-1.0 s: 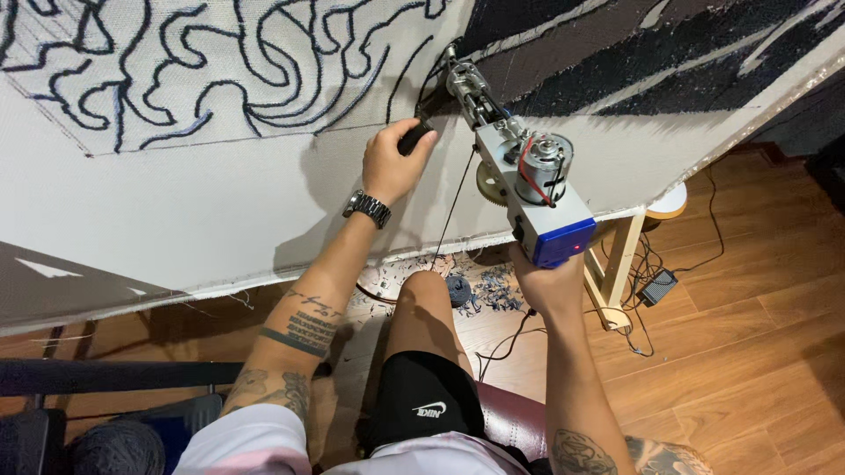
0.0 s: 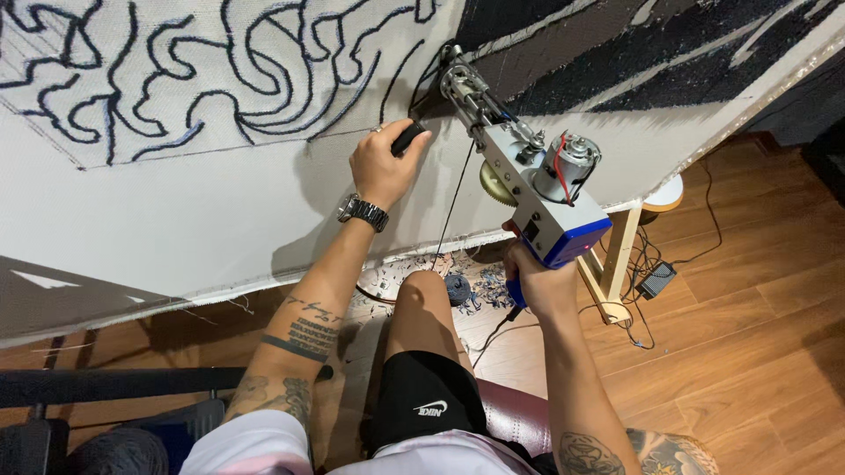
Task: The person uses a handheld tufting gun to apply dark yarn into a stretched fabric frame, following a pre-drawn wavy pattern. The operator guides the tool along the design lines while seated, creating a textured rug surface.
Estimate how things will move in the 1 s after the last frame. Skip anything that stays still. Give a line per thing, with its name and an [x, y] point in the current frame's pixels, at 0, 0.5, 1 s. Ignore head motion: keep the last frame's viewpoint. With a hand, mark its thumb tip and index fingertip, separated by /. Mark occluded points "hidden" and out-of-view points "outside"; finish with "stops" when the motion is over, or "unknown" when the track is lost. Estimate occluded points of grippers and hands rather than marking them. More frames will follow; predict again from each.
silver and blue tufting gun: [526, 172] [530, 162] [539, 149]
left hand: [428, 134]/[413, 125] [431, 123]/[415, 115] [432, 117]/[415, 108]
right hand: [512, 257]/[501, 233] [520, 246]/[507, 226] [525, 234]/[515, 215]

